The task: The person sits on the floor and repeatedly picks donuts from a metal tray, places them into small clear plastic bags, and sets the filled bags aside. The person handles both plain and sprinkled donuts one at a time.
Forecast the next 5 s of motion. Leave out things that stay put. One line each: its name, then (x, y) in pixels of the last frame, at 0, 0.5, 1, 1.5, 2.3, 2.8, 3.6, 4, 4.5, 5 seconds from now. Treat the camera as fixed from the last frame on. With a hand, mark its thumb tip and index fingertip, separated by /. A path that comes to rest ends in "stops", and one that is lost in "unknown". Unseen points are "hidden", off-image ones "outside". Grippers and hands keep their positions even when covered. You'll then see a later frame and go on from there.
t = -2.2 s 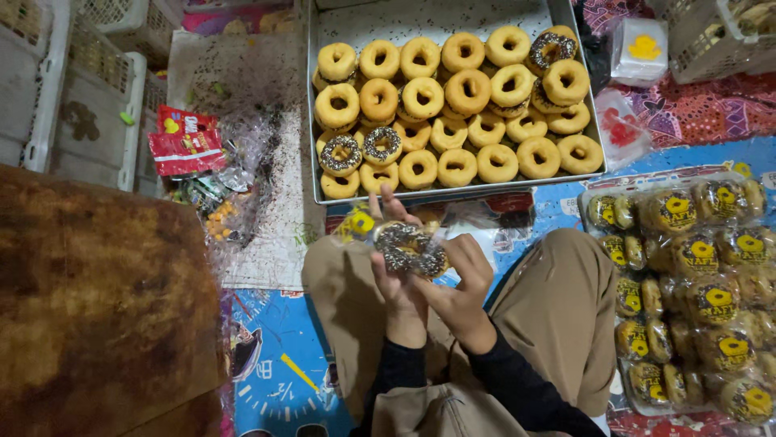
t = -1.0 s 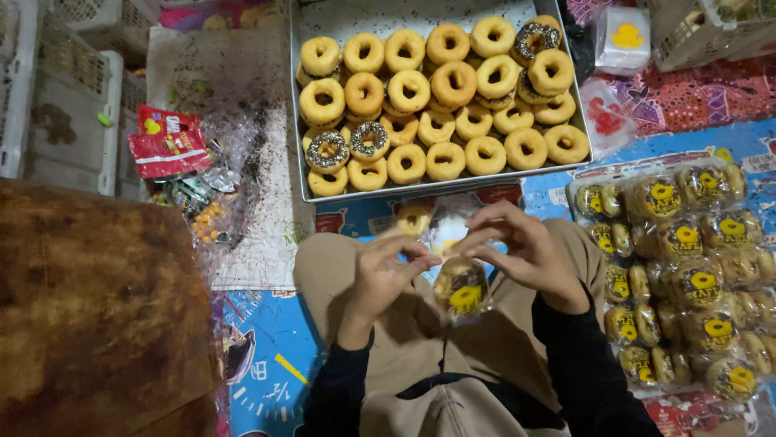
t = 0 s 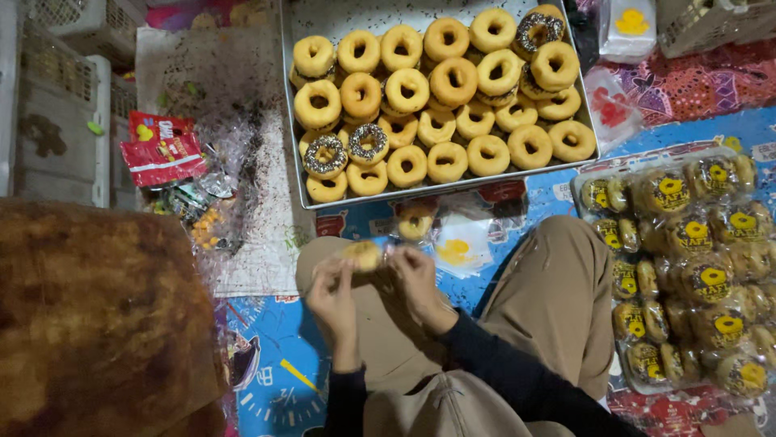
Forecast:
chocolate sprinkled donut: (361, 256) (447, 280) (549, 259) (645, 302) hidden hidden hidden hidden hidden hidden
clear bag with yellow logo: (364, 256) (442, 279) (549, 259) (645, 302) hidden hidden hidden hidden hidden hidden
bagged donut: (415, 223) (415, 223) (479, 250) (771, 327) hidden hidden hidden hidden hidden hidden
bagged donut: hidden hidden hidden (474, 238) (424, 230) (507, 255) outside hidden hidden hidden
clear bag with yellow logo: hidden hidden hidden hidden hidden hidden hidden (448, 250) (488, 236) (317, 237)
left hand: (351, 269)/(346, 269) (412, 263)/(402, 247) (455, 253)/(455, 230) (632, 301)/(615, 254) (408, 261)/(407, 236) (483, 279)/(490, 250) (402, 247)/(410, 244) (451, 274)/(436, 247) (473, 233)/(478, 230) (290, 232)/(300, 227)
right hand: (390, 258)/(387, 263) (446, 290)/(444, 262) (546, 270)/(562, 250) (654, 316)/(663, 300) outside (534, 300)/(552, 254) outside (465, 238)/(470, 233) (478, 249)/(470, 234) (368, 167)/(402, 134)

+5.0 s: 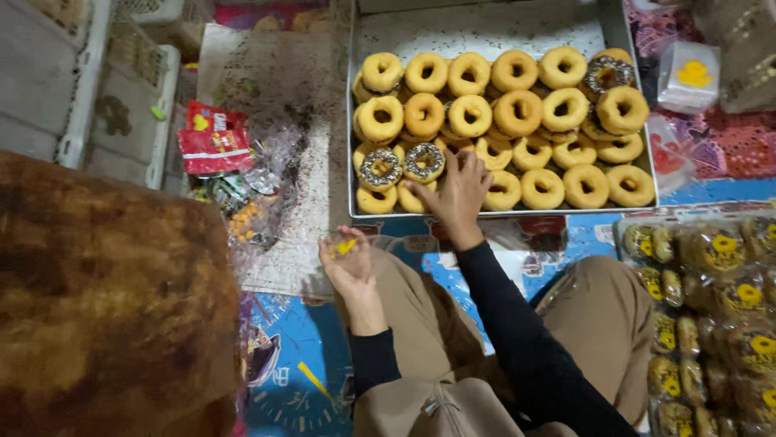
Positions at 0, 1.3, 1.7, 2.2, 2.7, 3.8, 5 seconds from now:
chocolate sprinkled donut: (423, 161) (464, 247) (447, 275) (405, 255) (506, 327) (415, 291) hidden
clear bag with yellow logo: (346, 248) (396, 239) (411, 259) (408, 256) (504, 317) (416, 283) hidden
left hand: (320, 240)/(330, 236) (361, 247)/(378, 233) (374, 258)/(393, 244) (426, 268)/(418, 217) (476, 292)/(472, 282) (401, 243)/(400, 246) (417, 267)/(412, 235)
right hand: (410, 185)/(448, 156) (464, 276)/(487, 240) (448, 299)/(470, 264) (459, 286)/(461, 270) (525, 289)/(515, 263) (434, 263)/(435, 250) (444, 284)/(452, 241)

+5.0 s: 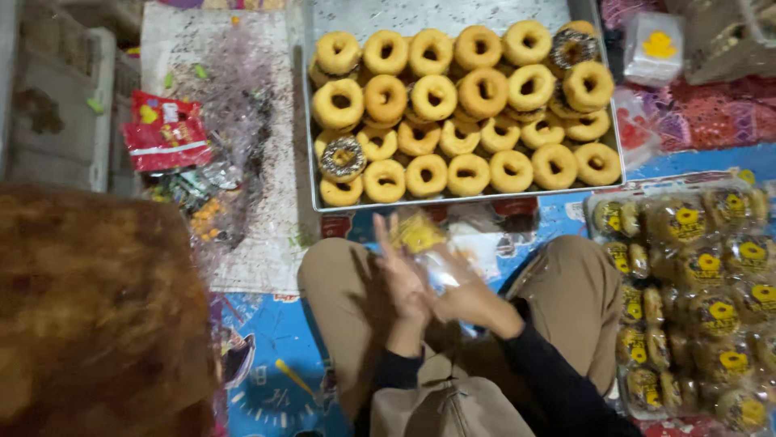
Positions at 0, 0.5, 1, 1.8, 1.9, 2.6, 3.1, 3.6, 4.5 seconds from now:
chocolate sprinkled donut: hidden hidden hidden (426, 249) (426, 249) (426, 249) (426, 249) (464, 256) outside
clear bag with yellow logo: hidden hidden hidden (426, 249) (426, 249) (426, 249) (426, 249) (464, 256) outside
chocolate sprinkled donut: (342, 158) (349, 179) (366, 259) (476, 351) (478, 307) (413, 314) (413, 302) (543, 293) outside
clear bag with yellow logo: (418, 237) (285, 246) (355, 249) (485, 374) (491, 331) (415, 317) (412, 303) (552, 292) outside
left hand: (395, 265)/(390, 232) (263, 251)/(281, 234) (341, 250)/(340, 216) (445, 297)/(438, 285) (449, 312)/(444, 304) (390, 255)/(391, 252) (384, 295)/(380, 291) (457, 270)/(456, 252) (585, 282)/(598, 302)
right hand: (424, 281)/(431, 236) (346, 206)/(365, 164) (388, 289)/(389, 241) (476, 309)/(468, 285) (496, 305)/(484, 285) (448, 276)/(443, 252) (423, 319)/(424, 297) (523, 302)/(534, 268) (743, 435)/outside

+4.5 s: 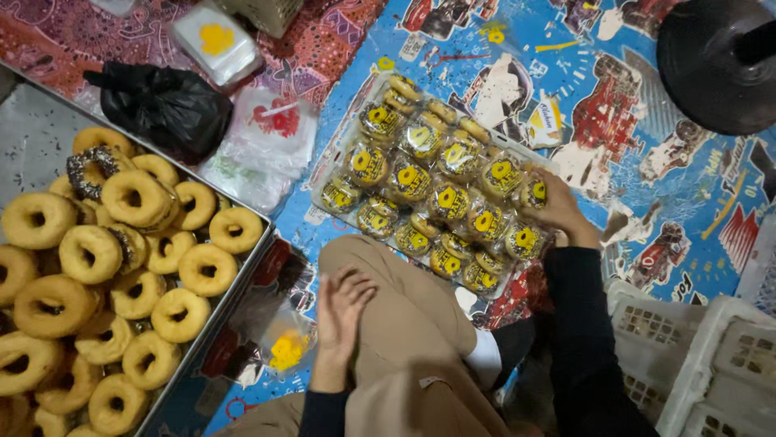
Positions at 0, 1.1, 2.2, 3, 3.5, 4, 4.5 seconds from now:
chocolate sprinkled donut: (532, 192) (502, 200) stops
clear bag with yellow logo: (532, 192) (502, 200) stops
donut with one sprinkled side: (133, 198) (133, 198) (133, 198) (133, 198) (133, 198) (95, 171) outside
clear bag with yellow logo: hidden hidden hidden (233, 332) (243, 344) outside (190, 431)
left hand: (323, 279)/(354, 269) (230, 365)/(254, 347) (270, 365)/(256, 359) (258, 372)/(260, 363) (227, 350)/(212, 338) outside/(169, 421) outside/(170, 408)
right hand: (526, 211)/(538, 171) (539, 159)/(535, 151) (330, 278)/(326, 272) (278, 332)/(254, 318) (283, 343)/(251, 335) (107, 192)/(120, 152) outside/(224, 413)

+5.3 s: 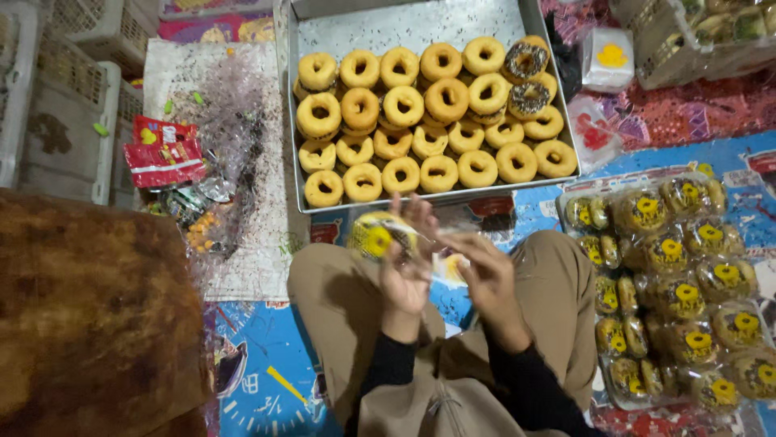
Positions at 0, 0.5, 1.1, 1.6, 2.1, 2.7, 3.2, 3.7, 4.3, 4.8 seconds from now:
donut with one sprinkled side: (381, 235) (472, 286) (370, 304) (365, 272) (393, 233) stops
clear bag with yellow logo: (383, 237) (473, 282) (370, 298) (364, 275) (393, 233) stops
donut with one sprinkled side: (489, 93) (489, 93) (489, 93) (489, 93) (489, 93) (486, 85) (462, 218) (365, 227) (398, 238) (360, 272)
clear bag with yellow logo: hidden hidden hidden hidden (447, 243) (357, 227) (367, 231) (360, 227) (394, 236) (360, 269)
left hand: (405, 248)/(405, 202) (451, 275)/(448, 266) (357, 255)/(355, 249) (350, 282)/(346, 286) (449, 240)/(445, 237) (333, 227)/(345, 220) (340, 235)/(356, 223) (365, 232)/(365, 207) (404, 285)/(405, 270) (337, 244)/(334, 238)
right hand: (435, 265)/(437, 242) (490, 267)/(487, 247) (444, 265)/(440, 236) (413, 268)/(414, 270) (457, 257)/(454, 255) (477, 105)/(473, 87) (471, 247)/(475, 196) (398, 234)/(398, 215) (423, 272)/(417, 259) (424, 271)/(409, 235)

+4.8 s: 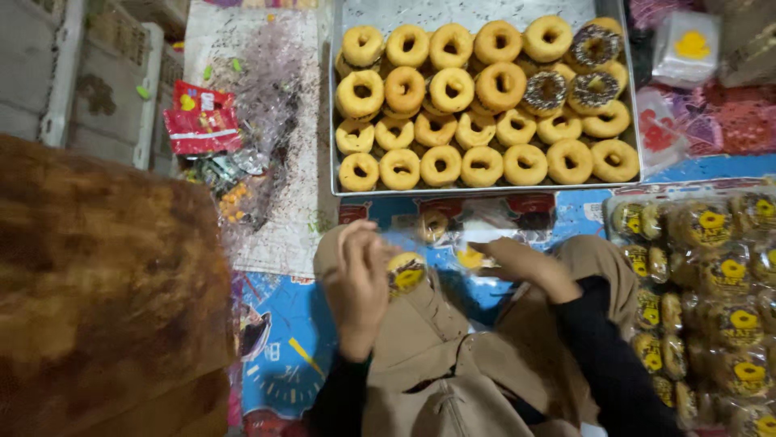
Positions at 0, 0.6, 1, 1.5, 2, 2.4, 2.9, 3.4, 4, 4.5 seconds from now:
donut with one sprinkled side: (433, 226) (433, 226) (433, 226) (429, 234) (570, 279) (749, 371) outside hidden hidden hidden
clear bag with yellow logo: (433, 226) (433, 226) (433, 226) (429, 234) (570, 279) (749, 371) outside hidden hidden hidden
donut with one sprinkled side: (404, 273) (357, 254) (402, 277) (472, 257) (596, 273) outside outside outside stops
clear bag with yellow logo: (404, 269) (357, 247) (403, 274) (476, 253) (609, 271) outside outside outside stops
left hand: (378, 236)/(375, 229) (337, 247)/(335, 250) (382, 264)/(376, 263) (422, 249)/(428, 228) (547, 262)/(568, 271) (710, 338)/(723, 369) (594, 285)/(605, 302) (474, 254)/(492, 261) (480, 273)/(476, 254) (485, 249)/(469, 232)
right hand: (462, 269)/(450, 229) (380, 242)/(378, 245) (405, 294)/(402, 257) (484, 259)/(468, 255) (598, 271)/(610, 265) (732, 374)/outside outside outside (597, 246)/(592, 240) (495, 240)/(496, 239)

